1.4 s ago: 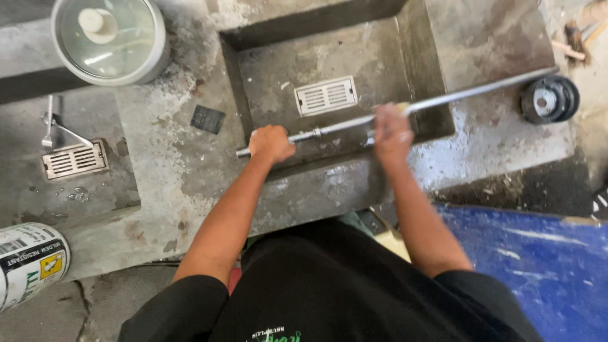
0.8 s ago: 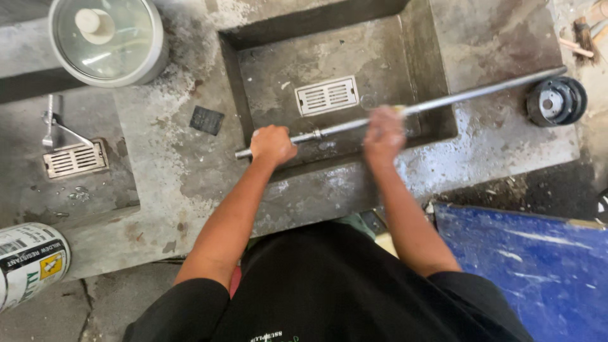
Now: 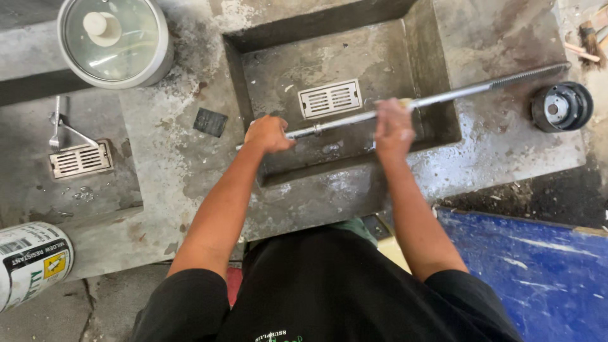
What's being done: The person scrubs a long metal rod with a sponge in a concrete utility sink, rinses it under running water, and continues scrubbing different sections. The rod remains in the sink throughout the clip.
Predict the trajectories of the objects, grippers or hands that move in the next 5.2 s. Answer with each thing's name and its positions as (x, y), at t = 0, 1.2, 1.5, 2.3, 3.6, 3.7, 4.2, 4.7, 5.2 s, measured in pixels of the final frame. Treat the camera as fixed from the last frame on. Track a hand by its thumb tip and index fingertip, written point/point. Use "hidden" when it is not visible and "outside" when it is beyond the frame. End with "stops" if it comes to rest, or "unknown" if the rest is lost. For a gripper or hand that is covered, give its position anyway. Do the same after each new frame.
small yellowish sponge: (401, 105) (343, 122) (390, 108) (404, 104) (402, 102) (354, 113) (345, 114) (344, 115) (366, 107)
right hand: (373, 113)/(371, 106) (338, 129)/(335, 124) (372, 120)/(372, 110) (375, 112)/(372, 105) (373, 112)/(369, 105) (345, 123)/(341, 115) (338, 123)/(334, 117) (339, 125)/(335, 123) (351, 119)/(345, 114)

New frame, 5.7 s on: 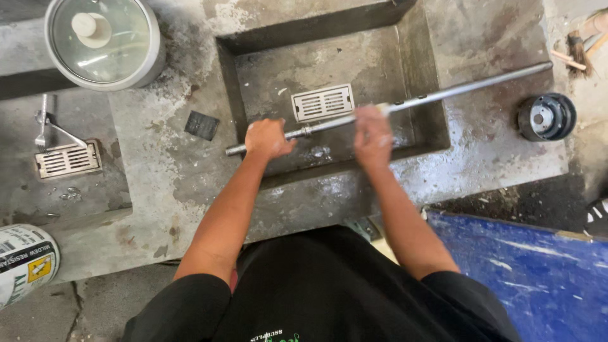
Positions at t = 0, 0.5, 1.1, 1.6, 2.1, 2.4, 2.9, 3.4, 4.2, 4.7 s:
long metal rod: (389, 108) (387, 114) (387, 116) (387, 113) (385, 111) (385, 111) (387, 123) (385, 124) (379, 125) (374, 117)
small yellowish sponge: (379, 111) (395, 112) (389, 118) (376, 116) (369, 116) (390, 110) (358, 128) (346, 131) (378, 124) (430, 109)
left hand: (293, 144)/(280, 131) (292, 150)/(276, 141) (291, 150)/(280, 146) (292, 148)/(281, 143) (288, 147)/(275, 135) (289, 147)/(276, 133) (295, 156)/(282, 144) (293, 156)/(277, 142) (281, 157)/(278, 154) (271, 133)/(272, 131)
right hand: (356, 121)/(351, 116) (372, 118)/(368, 114) (364, 127)/(360, 121) (358, 125)/(354, 119) (352, 125)/(348, 118) (367, 118)/(363, 111) (344, 140)/(338, 135) (337, 144)/(331, 139) (362, 137)/(357, 131) (409, 109)/(407, 103)

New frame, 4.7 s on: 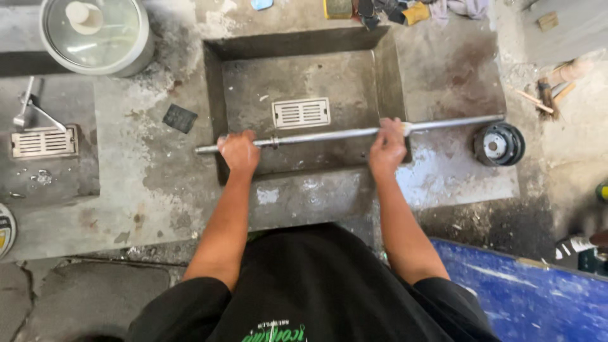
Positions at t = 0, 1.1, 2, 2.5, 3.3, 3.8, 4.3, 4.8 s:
long metal rod: (351, 133) (357, 139) (358, 147) (355, 136) (356, 120) (357, 118) (356, 133) (357, 113)
small yellowish sponge: (401, 128) (306, 142) (379, 142) (329, 135) (333, 121) (312, 120) (357, 130) (319, 115)
left hand: (252, 138)/(253, 136) (260, 158)/(253, 150) (259, 166)/(253, 158) (261, 157)/(245, 141) (266, 138)/(260, 112) (271, 141)/(262, 118) (279, 152)/(275, 126) (257, 134)/(250, 114)
right hand: (383, 127)/(381, 121) (294, 154)/(288, 146) (358, 148)/(354, 142) (313, 148)/(307, 140) (314, 129)/(310, 120) (298, 127)/(294, 120) (337, 137)/(333, 133) (301, 122)/(297, 112)

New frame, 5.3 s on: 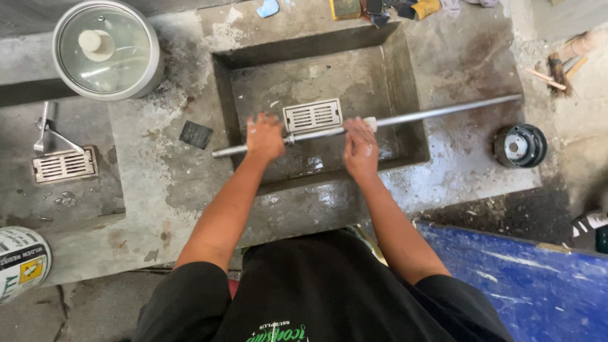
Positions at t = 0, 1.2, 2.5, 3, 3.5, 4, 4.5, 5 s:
long metal rod: (368, 125) (372, 113) (371, 118) (371, 122) (371, 139) (371, 111) (373, 135) (380, 143)
small yellowish sponge: (368, 124) (351, 116) (333, 122) (358, 121) (380, 130) (317, 119) (397, 128) (330, 149)
left hand: (279, 143)/(281, 121) (270, 137)/(260, 90) (269, 147)/(265, 98) (279, 155)/(275, 112) (282, 165)/(288, 121) (258, 141)/(250, 108) (291, 166)/(289, 132) (268, 173)/(262, 142)
right hand: (348, 132)/(343, 124) (332, 123)/(329, 115) (316, 128)/(312, 122) (338, 127)/(334, 120) (359, 132)/(354, 128) (301, 130)/(296, 121) (376, 133)/(372, 128) (316, 161)/(309, 153)

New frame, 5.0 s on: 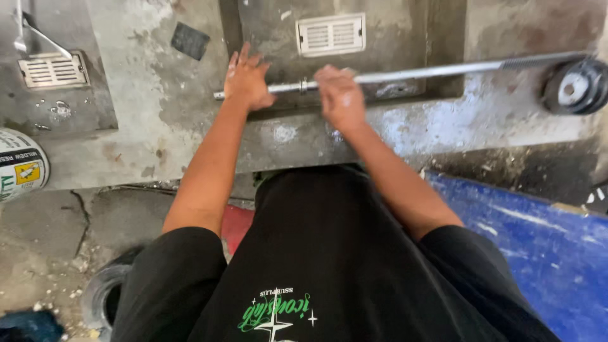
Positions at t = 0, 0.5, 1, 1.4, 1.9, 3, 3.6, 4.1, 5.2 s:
long metal rod: (403, 74) (399, 72) (394, 69) (389, 67) (392, 63) (392, 66) (386, 68) (385, 69) (390, 68)
small yellowish sponge: (344, 76) (376, 69) (428, 64) (341, 69) (354, 66) (436, 62) (433, 68) (431, 67) (397, 67)
left hand: (274, 99)/(269, 62) (279, 91)/(265, 79) (277, 89)/(267, 77) (280, 90)/(263, 81) (282, 85)/(260, 77) (276, 87)/(259, 78) (271, 90)/(254, 81) (269, 89)/(255, 81) (272, 89)/(266, 82)
right hand: (327, 88)/(319, 78) (355, 86)/(350, 77) (398, 71)/(396, 63) (323, 90)/(319, 77) (330, 83)/(330, 72) (408, 71)/(405, 68) (394, 78)/(404, 58) (397, 81)/(400, 63) (365, 88)/(371, 63)

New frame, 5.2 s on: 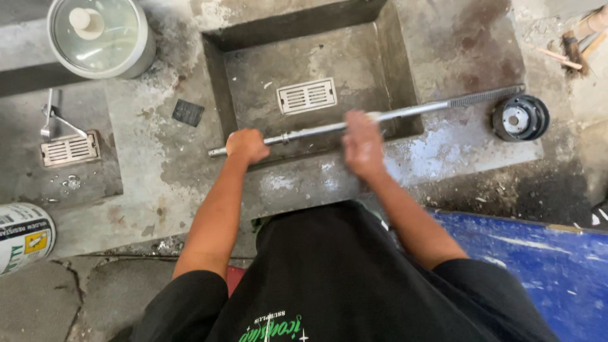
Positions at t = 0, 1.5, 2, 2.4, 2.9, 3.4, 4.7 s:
long metal rod: (367, 121) (368, 126) (362, 119) (351, 112) (354, 107) (351, 109) (347, 112)
small yellowish sponge: (371, 118) (378, 123) (378, 110) (385, 101) (402, 91) (302, 124) (315, 123)
right hand: (346, 138)/(347, 117) (344, 136)/(351, 123) (363, 113)/(365, 112) (369, 104)/(371, 98) (386, 97)/(385, 91) (283, 139)/(292, 128) (300, 134)/(294, 122)

